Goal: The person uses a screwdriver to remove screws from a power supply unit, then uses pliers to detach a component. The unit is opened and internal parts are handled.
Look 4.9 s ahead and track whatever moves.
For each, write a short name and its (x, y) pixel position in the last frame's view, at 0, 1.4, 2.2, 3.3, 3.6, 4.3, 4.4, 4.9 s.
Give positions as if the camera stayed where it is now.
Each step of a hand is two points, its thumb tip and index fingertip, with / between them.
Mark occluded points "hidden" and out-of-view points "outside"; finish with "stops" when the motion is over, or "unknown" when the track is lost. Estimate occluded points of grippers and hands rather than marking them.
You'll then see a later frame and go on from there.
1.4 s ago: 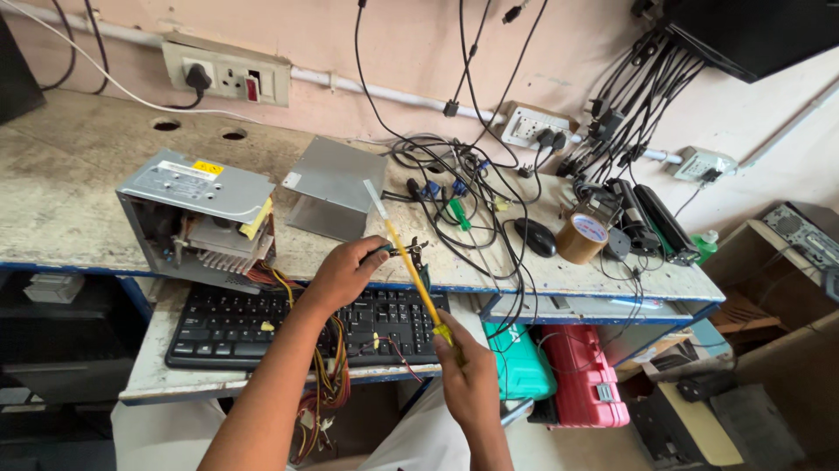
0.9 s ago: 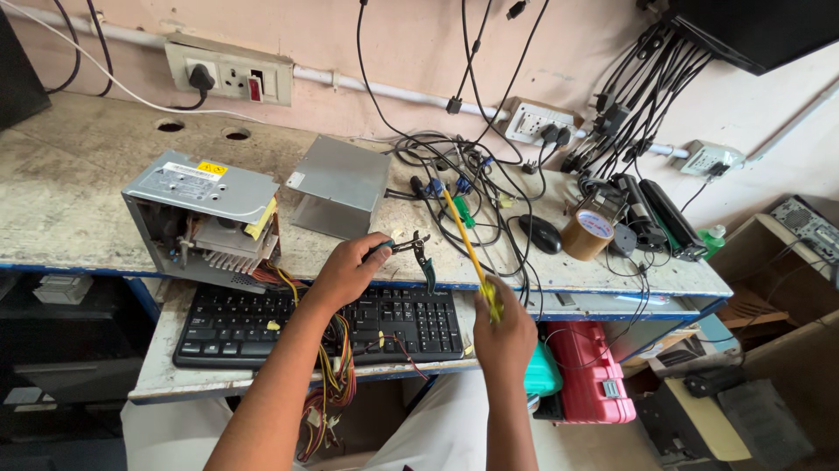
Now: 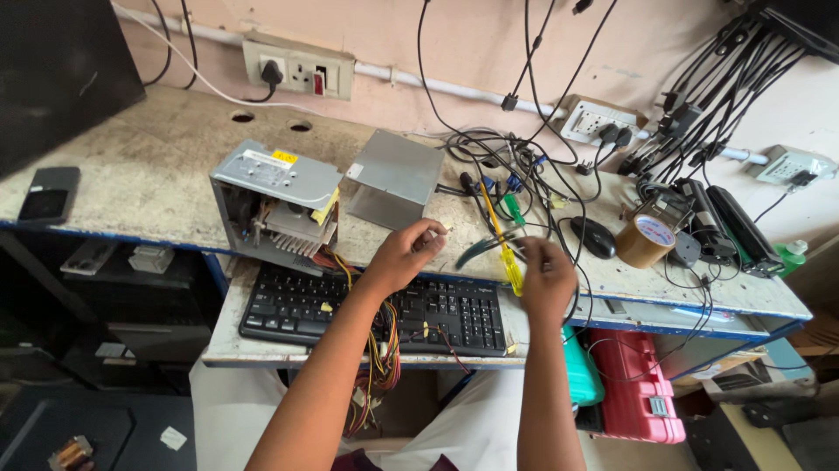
green-handled pliers: (493, 243) (541, 247) stops
open power supply unit with coloured wires: (278, 207) (286, 205) (309, 180) (297, 197) (302, 197) (308, 194) stops
grey metal power supply cover: (392, 179) (394, 180) (402, 194) (389, 201) (412, 195) (461, 191) stops
small yellow insulation strip: (326, 205) (328, 205) (350, 156) (343, 170) (349, 175) (353, 172) (354, 171) (355, 163)
left hand: (445, 244)/(443, 241) (226, 184)/(247, 159) (270, 129)/(276, 148) (247, 162)/(264, 160) (253, 164)/(267, 159) unknown
right hand: (529, 244)/(527, 240) (413, 219)/(438, 181) (446, 200)/(454, 187) (427, 195)/(426, 181) (466, 185)/(459, 174) (505, 177)/(512, 177) (493, 188)/(509, 183) (349, 215)/(353, 206)

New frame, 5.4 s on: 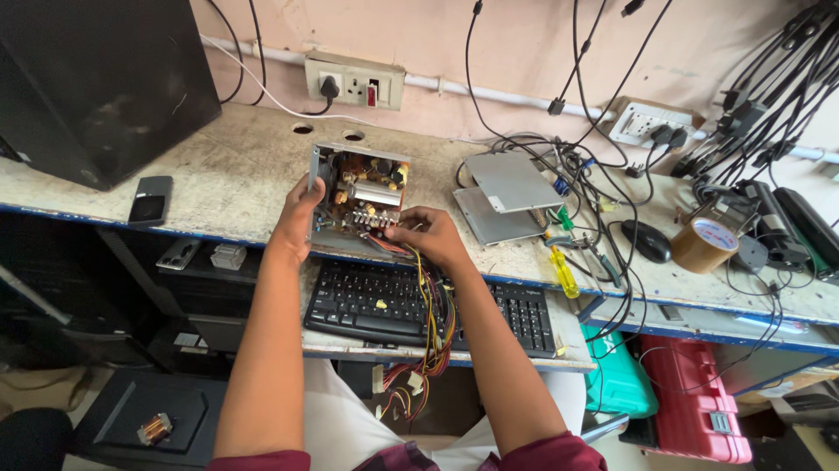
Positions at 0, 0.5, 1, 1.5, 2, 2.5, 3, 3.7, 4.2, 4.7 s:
right hand: (389, 235)/(397, 224) (386, 235)/(396, 228) (415, 221)/(410, 221) (427, 213)/(418, 216) (420, 219)/(418, 218) (415, 223)/(421, 190) (412, 226)/(414, 197) (407, 179)/(422, 173) (413, 181)/(420, 186) (424, 182)/(426, 186)

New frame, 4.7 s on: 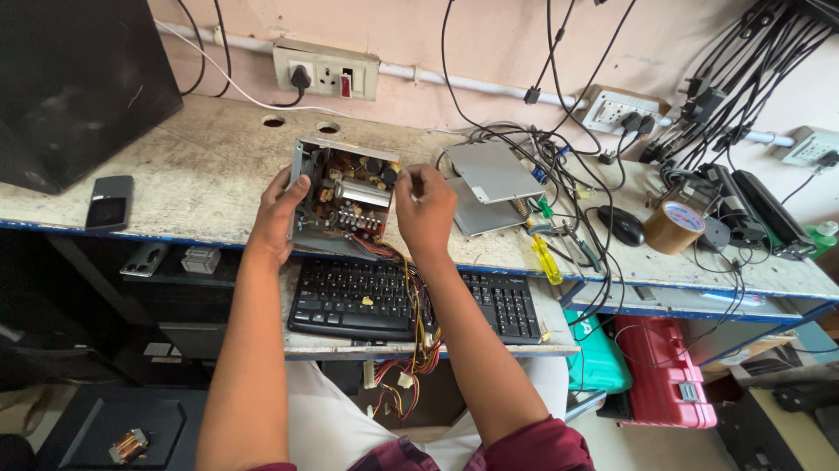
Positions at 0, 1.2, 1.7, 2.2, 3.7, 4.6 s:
small yellow insulation strip: (391, 174) (404, 177) (407, 179) (404, 183) hidden (477, 304)
left hand: (306, 179)/(309, 163) (302, 184)/(303, 166) (298, 183)/(300, 167) (300, 181)/(302, 166) (302, 185)/(307, 167) (310, 181)/(290, 143)
right hand: (403, 174)/(405, 178) (426, 173)/(403, 170) (400, 174)/(406, 184) (409, 180)/(411, 190) (364, 190)/(402, 159) (359, 201)/(381, 167)

